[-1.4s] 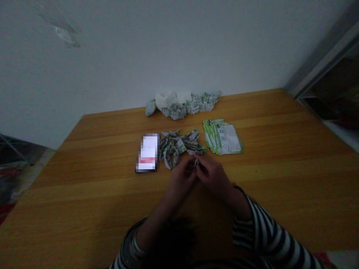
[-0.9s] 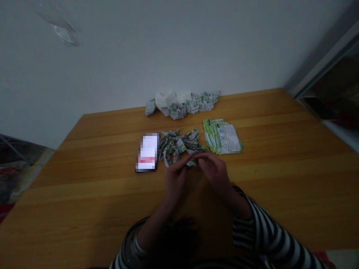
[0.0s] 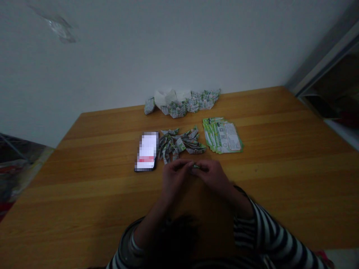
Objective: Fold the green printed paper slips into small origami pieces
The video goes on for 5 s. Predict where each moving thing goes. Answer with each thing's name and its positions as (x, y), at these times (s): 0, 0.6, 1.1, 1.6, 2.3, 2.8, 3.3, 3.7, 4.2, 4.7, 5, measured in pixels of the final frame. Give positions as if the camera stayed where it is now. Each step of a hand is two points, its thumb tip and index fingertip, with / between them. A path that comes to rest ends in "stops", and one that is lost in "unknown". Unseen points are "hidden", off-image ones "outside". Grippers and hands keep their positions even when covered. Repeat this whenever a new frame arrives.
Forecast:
small folded green printed paper piece: (195, 167) (194, 167) (194, 167) (191, 161) (194, 163) (195, 164) (195, 163) (193, 162) (175, 153) stops
left hand: (193, 164)/(194, 164) (193, 164)/(197, 161) (191, 161)/(193, 162) (187, 160)/(184, 159) (190, 169)/(195, 165) (189, 168)/(193, 167) (194, 162)/(185, 159) (194, 165)/(192, 160) (179, 154)/(170, 138) stops
right hand: (190, 169)/(190, 173) (194, 166)/(190, 165) (196, 164)/(194, 164) (200, 160)/(201, 161) (195, 175)/(191, 162) (198, 168)/(194, 167) (198, 162)/(203, 156) (199, 162)/(198, 152) (223, 152)/(218, 142) (234, 156)/(221, 142) (232, 153)/(223, 141)

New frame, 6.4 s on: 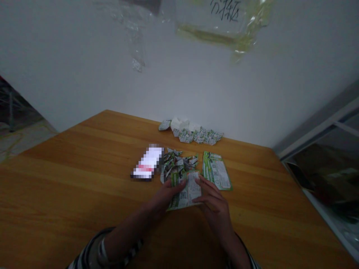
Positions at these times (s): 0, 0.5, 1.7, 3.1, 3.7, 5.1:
green printed paper slip: (185, 191) (193, 188) (196, 183) (196, 194) (195, 186) (203, 186)
left hand: (188, 181)/(190, 181) (195, 196)/(199, 189) (189, 179)/(189, 191) (185, 207)/(195, 198) (191, 186)/(193, 186) (192, 203)/(198, 186)
right hand: (200, 199)/(194, 203) (201, 190)/(201, 197) (204, 189)/(207, 188) (206, 204)/(194, 196) (205, 189)/(205, 176) (207, 195)/(206, 193)

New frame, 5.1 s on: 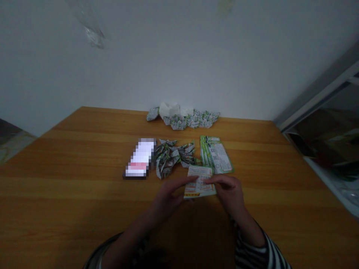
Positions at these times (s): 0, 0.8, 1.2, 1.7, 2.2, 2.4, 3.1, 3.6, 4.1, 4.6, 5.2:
green printed paper slip: (199, 183) (197, 176) (197, 175) (197, 176) (203, 187) (203, 187) (196, 190) (186, 185) (189, 187) (189, 198) (191, 193)
left hand: (191, 196)/(196, 178) (190, 177)/(188, 182) (190, 177)/(183, 187) (190, 177)/(183, 187) (199, 187)/(193, 192) (199, 186)/(192, 192) (190, 177)/(183, 169) (184, 177)/(184, 185) (188, 180)/(184, 189) (191, 183)/(189, 191) (190, 181)/(193, 180)
right hand: (208, 184)/(205, 183) (200, 179)/(205, 189) (199, 179)/(205, 188) (201, 177)/(208, 175) (203, 175)/(202, 185) (204, 176)/(201, 184) (201, 179)/(200, 187) (191, 186)/(197, 197) (204, 182)/(199, 174) (196, 201)/(191, 193) (195, 186)/(196, 191)

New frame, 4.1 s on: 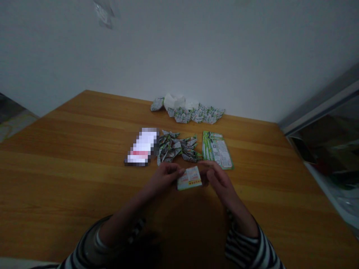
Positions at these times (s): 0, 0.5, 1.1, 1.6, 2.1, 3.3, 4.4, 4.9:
green printed paper slip: (189, 178) (188, 188) (190, 184) (190, 181) (190, 181) (190, 180) (192, 175) (196, 173)
left hand: (188, 171)/(183, 180) (191, 175)/(188, 183) (190, 172)/(193, 172) (190, 172)/(193, 171) (190, 172)/(194, 170) (187, 171)/(188, 177) (189, 167)/(189, 165) (195, 180)/(197, 168)
right hand: (204, 175)/(199, 167) (194, 192)/(191, 184) (194, 177)/(195, 183) (196, 174)/(196, 173) (194, 174)/(195, 185) (187, 177)/(187, 186) (197, 180)/(190, 169) (201, 179)/(195, 172)

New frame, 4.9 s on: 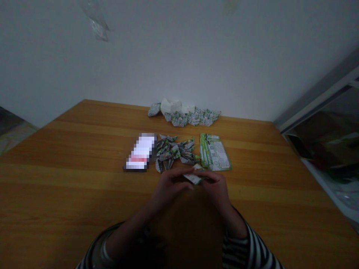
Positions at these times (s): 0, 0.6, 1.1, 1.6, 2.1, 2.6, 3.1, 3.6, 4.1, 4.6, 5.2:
green printed paper slip: (194, 176) (193, 172) (195, 169) (198, 169) (199, 171) (202, 171) (201, 170) (194, 176) (191, 184) (187, 193) (194, 174)
left hand: (193, 182)/(195, 171) (186, 176)/(186, 175) (190, 177)/(189, 176) (191, 172)/(189, 170) (192, 173)/(192, 171) (192, 174)/(190, 170) (193, 173)/(186, 167) (190, 170)/(187, 162) (191, 173)/(184, 161) (193, 179)/(188, 168) (188, 178)/(189, 178)
right hand: (199, 181)/(193, 174) (198, 179)/(195, 174) (196, 176)/(195, 175) (196, 172)/(201, 180) (197, 171)/(202, 179) (198, 171)/(204, 165) (197, 172)/(200, 161) (193, 177)/(192, 163) (191, 176)/(191, 168) (191, 189)/(186, 187) (196, 181)/(198, 178)

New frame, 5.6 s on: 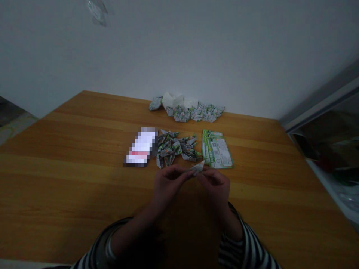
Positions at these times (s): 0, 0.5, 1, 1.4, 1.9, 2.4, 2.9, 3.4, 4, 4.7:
left hand: (193, 172)/(190, 174) (193, 168)/(185, 164) (193, 169)/(194, 166) (194, 170)/(197, 164) (191, 174)/(199, 166) (191, 175)/(201, 166) (192, 175)/(197, 167) (194, 174)/(196, 164) (194, 173)/(196, 162) (187, 165)/(188, 162)
right hand: (197, 175)/(199, 177) (195, 172)/(198, 166) (200, 170)/(200, 158) (197, 172)/(195, 164) (195, 172)/(193, 158) (196, 171)/(193, 158) (194, 175)/(193, 157) (197, 179)/(195, 165) (198, 172)/(195, 166) (202, 169)/(198, 165)

